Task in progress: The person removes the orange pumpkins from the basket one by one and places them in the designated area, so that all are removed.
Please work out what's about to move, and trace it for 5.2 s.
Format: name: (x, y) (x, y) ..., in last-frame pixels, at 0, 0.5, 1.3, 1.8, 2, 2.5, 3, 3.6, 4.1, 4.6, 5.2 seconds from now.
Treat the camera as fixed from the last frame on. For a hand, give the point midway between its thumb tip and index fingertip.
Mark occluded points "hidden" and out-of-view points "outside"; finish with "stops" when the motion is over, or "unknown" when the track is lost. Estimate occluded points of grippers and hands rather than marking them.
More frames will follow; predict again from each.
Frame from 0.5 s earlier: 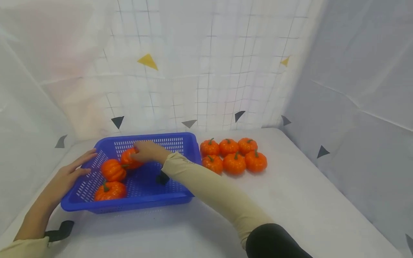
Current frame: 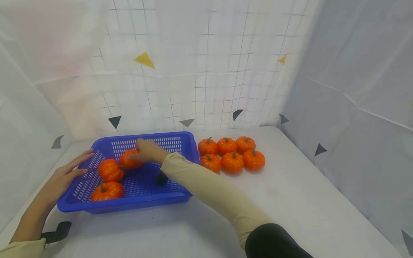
small orange pumpkin: (131, 160) (135, 163) (135, 156) (141, 152) (144, 152) (155, 151) (174, 149) (193, 156) (205, 161) (211, 165) (214, 177)
right hand: (137, 156) (142, 163) (141, 155) (145, 153) (146, 153) (156, 153) (174, 150) (196, 156) (208, 162) (215, 165) (219, 178)

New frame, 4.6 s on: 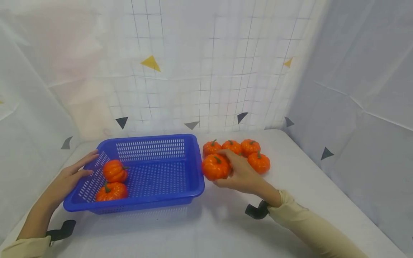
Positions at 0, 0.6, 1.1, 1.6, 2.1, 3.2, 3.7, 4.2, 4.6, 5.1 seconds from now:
small orange pumpkin: (216, 167) (218, 179) (219, 184) (220, 186) (223, 182) stops
right hand: (220, 167) (223, 180) (224, 187) (224, 185) (200, 156) (124, 154) (119, 163) (122, 175) stops

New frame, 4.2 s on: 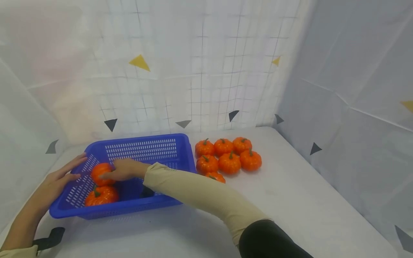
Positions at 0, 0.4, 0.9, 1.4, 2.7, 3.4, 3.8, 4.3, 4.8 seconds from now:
small orange pumpkin: (103, 174) (103, 174) (108, 173) (110, 166) (130, 152) (156, 150) (170, 151) (190, 155) (205, 159)
right hand: (112, 177) (112, 177) (115, 176) (114, 168) (130, 153) (155, 149) (170, 150) (190, 153) (206, 158)

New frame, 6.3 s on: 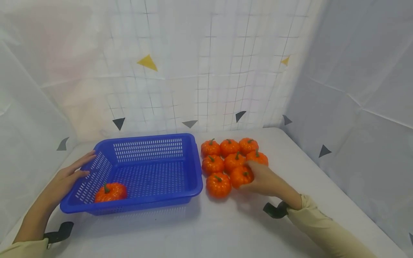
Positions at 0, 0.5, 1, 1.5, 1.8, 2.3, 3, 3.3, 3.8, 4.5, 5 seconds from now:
small orange pumpkin: (111, 193) (111, 193) (111, 193) (111, 193) (111, 193) (111, 193) (111, 193) (109, 194) (110, 191) (115, 181) (130, 174)
right hand: (244, 178) (245, 183) (246, 179) (232, 162) (208, 156) (149, 159) (115, 185) (110, 190) (110, 190) (116, 181) (131, 174)

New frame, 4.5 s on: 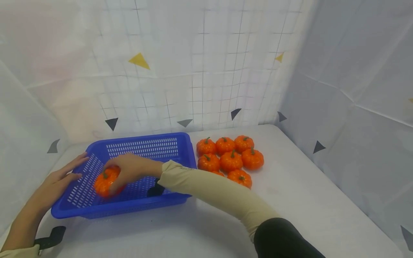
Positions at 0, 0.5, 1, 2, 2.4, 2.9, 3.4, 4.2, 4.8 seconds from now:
small orange pumpkin: (108, 183) (125, 176) (120, 173) (149, 157) (172, 149) (192, 152) (212, 156) (241, 159) (253, 165)
right hand: (110, 183) (125, 176) (122, 173) (149, 156) (173, 148) (193, 148) (214, 155) (244, 158) (255, 164)

